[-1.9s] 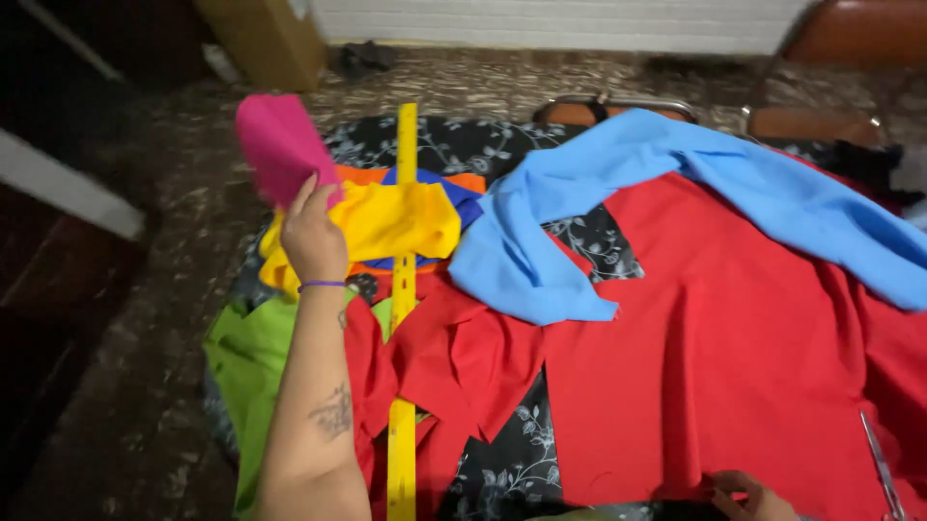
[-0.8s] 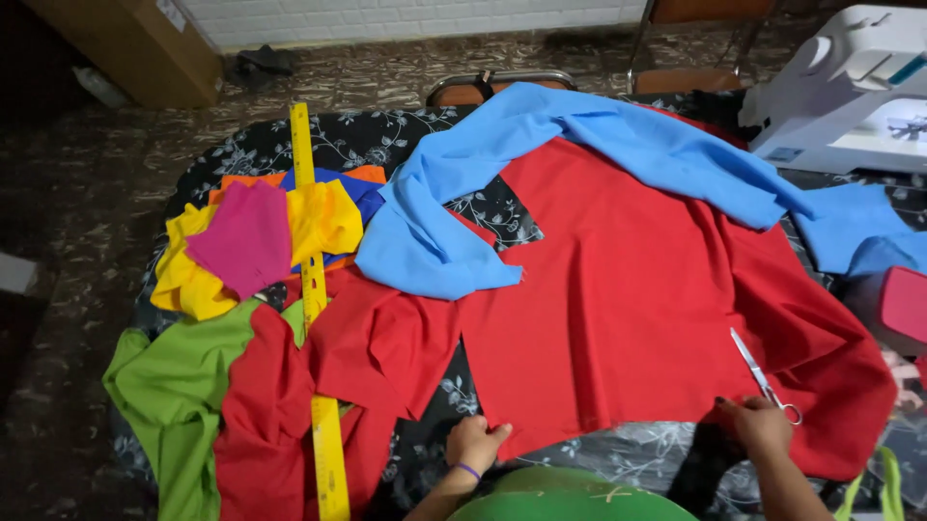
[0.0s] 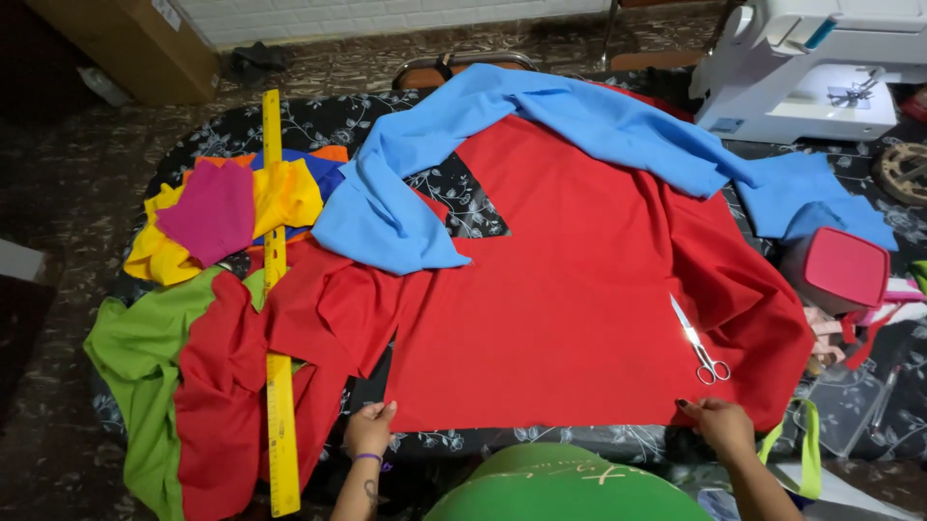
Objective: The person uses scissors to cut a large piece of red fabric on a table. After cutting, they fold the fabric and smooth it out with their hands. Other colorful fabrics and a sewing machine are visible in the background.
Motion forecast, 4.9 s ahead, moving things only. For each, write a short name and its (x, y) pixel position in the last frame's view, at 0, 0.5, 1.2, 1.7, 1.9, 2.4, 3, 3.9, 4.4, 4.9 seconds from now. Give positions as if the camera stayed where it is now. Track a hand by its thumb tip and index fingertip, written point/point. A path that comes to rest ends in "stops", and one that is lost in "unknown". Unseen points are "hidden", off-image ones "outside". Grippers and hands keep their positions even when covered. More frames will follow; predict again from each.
large red fabric: (579, 289) (583, 290) (581, 287) (592, 288) (585, 283) (589, 279) (591, 289) (587, 290) (584, 270) (560, 257)
left hand: (394, 402)/(386, 406) (393, 388)/(384, 392) (378, 330)/(364, 304) (368, 299)/(372, 284) (404, 290)/(413, 279) (517, 385)/(508, 363) (413, 381)/(380, 363) (414, 393)/(405, 393) (416, 277)/(401, 289) (377, 319)/(353, 319)
right hand: (680, 401)/(692, 422) (682, 402)/(693, 426) (677, 414)/(693, 433) (697, 412)/(722, 392) (636, 373)/(650, 363) (566, 367)/(565, 368) (650, 422)/(656, 424) (669, 406)/(697, 421) (683, 308)/(679, 312) (731, 333)/(731, 325)

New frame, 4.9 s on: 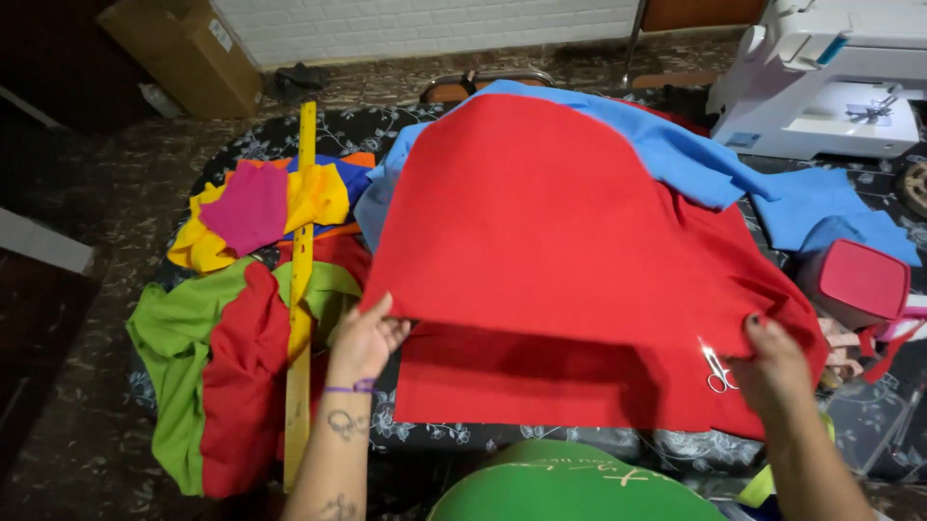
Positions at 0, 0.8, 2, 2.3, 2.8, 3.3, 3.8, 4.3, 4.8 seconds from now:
large red fabric: (572, 260) (600, 299) (592, 297) (593, 296) (578, 300) (567, 302) (562, 302) stops
silver scissors: (716, 369) (716, 369) (758, 381) (574, 444) (409, 477) (403, 460) (402, 456) (408, 465) (405, 448)
left hand: (390, 298)/(368, 301) (419, 410)/(413, 413) (398, 408)/(396, 406) (395, 404)/(395, 399) (390, 410)/(387, 403) (386, 411)/(384, 404) (385, 414)/(383, 406) (389, 400)/(386, 391) (386, 401)/(383, 406)
right hand: (738, 332)/(739, 324) (688, 406)/(695, 428) (747, 415)/(749, 402) (564, 495)/(564, 477) (393, 510)/(402, 517) (384, 481)/(392, 491) (382, 475)/(387, 490) (391, 491)/(398, 506) (387, 470)/(393, 485)

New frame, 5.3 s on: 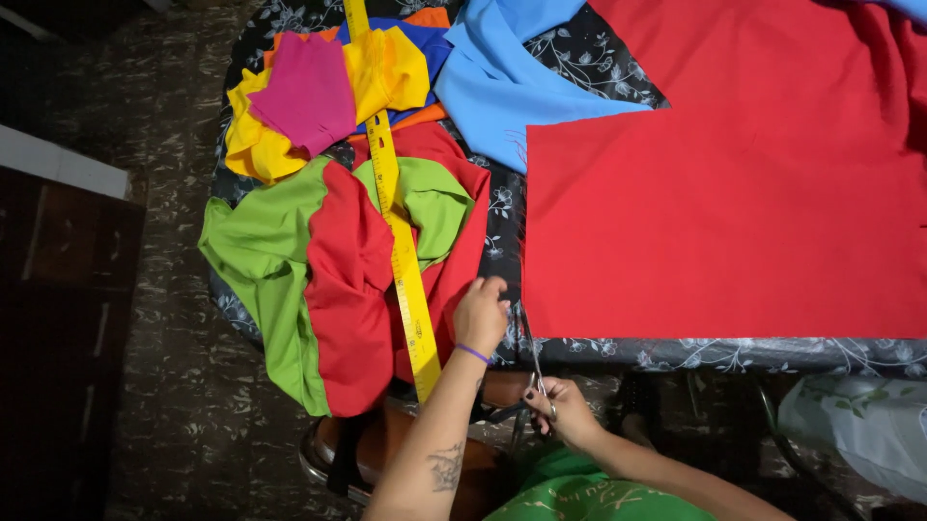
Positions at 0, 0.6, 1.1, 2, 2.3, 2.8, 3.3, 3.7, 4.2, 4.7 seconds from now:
large red fabric: (744, 185) (738, 183) (737, 181) (737, 180) (736, 179) (739, 183) (738, 182) (739, 184) (744, 175) (770, 169)
silver scissors: (537, 369) (534, 341) (532, 338) (532, 306) (533, 311) (529, 297) (529, 293) (530, 285) (526, 291) (878, 250)
left hand: (507, 300)/(506, 291) (513, 281)/(511, 291) (510, 281)/(508, 289) (516, 258)/(513, 261) (511, 254)/(515, 238) (519, 246)/(519, 249) (509, 241)/(522, 215) (516, 236)/(516, 239) (514, 234)/(517, 231) (556, 285)/(525, 282)
right hand: (525, 390)/(535, 404) (524, 360)/(532, 378) (518, 361)/(531, 378) (518, 323)/(522, 345) (519, 328)/(524, 349) (515, 311)/(518, 333) (516, 311)/(519, 335) (515, 297)/(518, 319) (509, 313)/(520, 328) (855, 297)/(873, 295)

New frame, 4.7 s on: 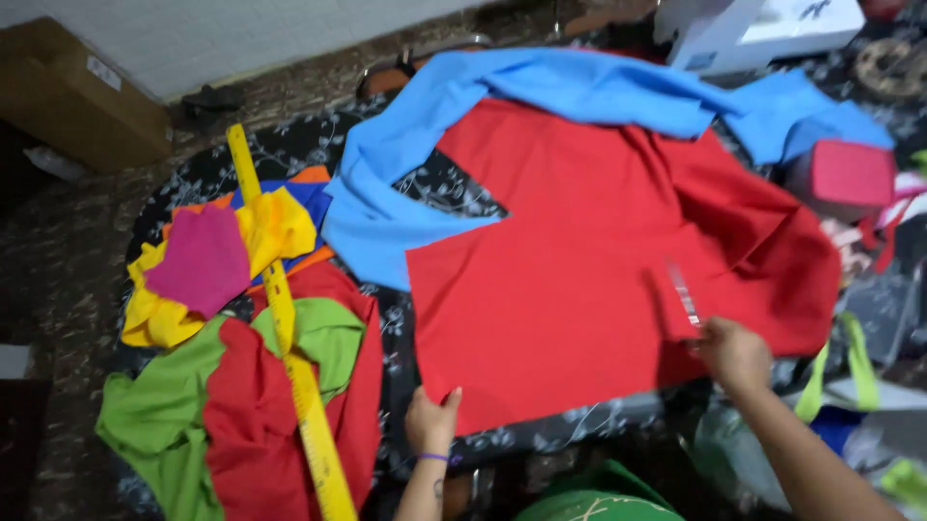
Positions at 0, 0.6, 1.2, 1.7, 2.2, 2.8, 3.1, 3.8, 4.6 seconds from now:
large red fabric: (594, 260) (642, 238) (641, 236) (648, 217) (636, 221) (636, 221) (639, 223) (621, 233) (610, 253)
small red fabric rectangle: hidden hidden hidden (628, 320) (415, 308) (392, 301) stops
silver scissors: (690, 308) (738, 289) (742, 295) (742, 295) (732, 291) (905, 299) (910, 295) outside outside
left hand: (456, 391)/(431, 393) (601, 319)/(585, 318) (577, 327)/(551, 318) (578, 311)/(574, 307) (373, 284)/(362, 288) (581, 313)/(560, 298) (607, 277)/(593, 284) (614, 339)/(601, 344) (461, 379)/(473, 404)
right hand: (690, 349)/(701, 344) (744, 325)/(770, 318) (754, 325)/(753, 326) (697, 327)/(714, 315) (735, 315)/(753, 308) (900, 313)/(886, 329) (912, 302)/(909, 315) (736, 334)/(736, 317) (602, 429)/(611, 393)

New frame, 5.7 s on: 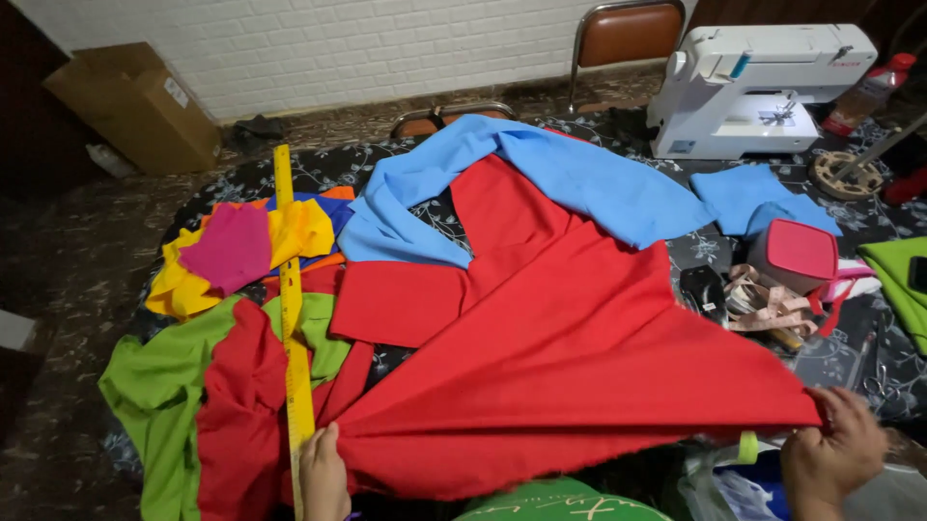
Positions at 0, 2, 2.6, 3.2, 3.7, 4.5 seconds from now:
large red fabric: (565, 355) (517, 299) (550, 261) (547, 278) (539, 254) (551, 240)
small red fabric rectangle: (398, 302) (398, 302) (398, 302) (376, 305) (374, 351) (352, 353)
long light blue fabric: (495, 137) (495, 126) (402, 172) stops
left hand: (327, 425)/(334, 424) (420, 419)/(415, 424) (428, 347)/(415, 364) (363, 316)/(369, 333) (353, 348)/(336, 356) (471, 211)/(462, 217)
right hand: (814, 425)/(805, 392) (636, 195)/(638, 204) (546, 193)/(559, 183) (599, 225)/(602, 233) (584, 153)/(601, 150) (603, 186)/(591, 194)

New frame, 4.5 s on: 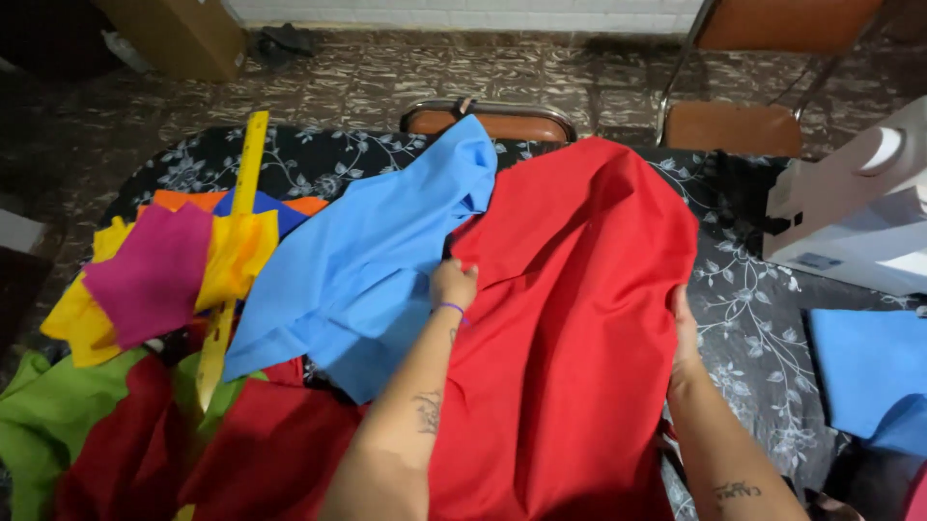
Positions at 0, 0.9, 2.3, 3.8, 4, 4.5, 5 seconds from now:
large red fabric: (565, 340) (527, 351) (479, 470) outside outside (511, 520) outside
left hand: (474, 260)/(462, 261) (448, 381)/(438, 347) outside outside outside outside (238, 517)/(244, 520)
right hand: (658, 291)/(639, 292) (699, 476)/(700, 475) outside outside outside outside outside

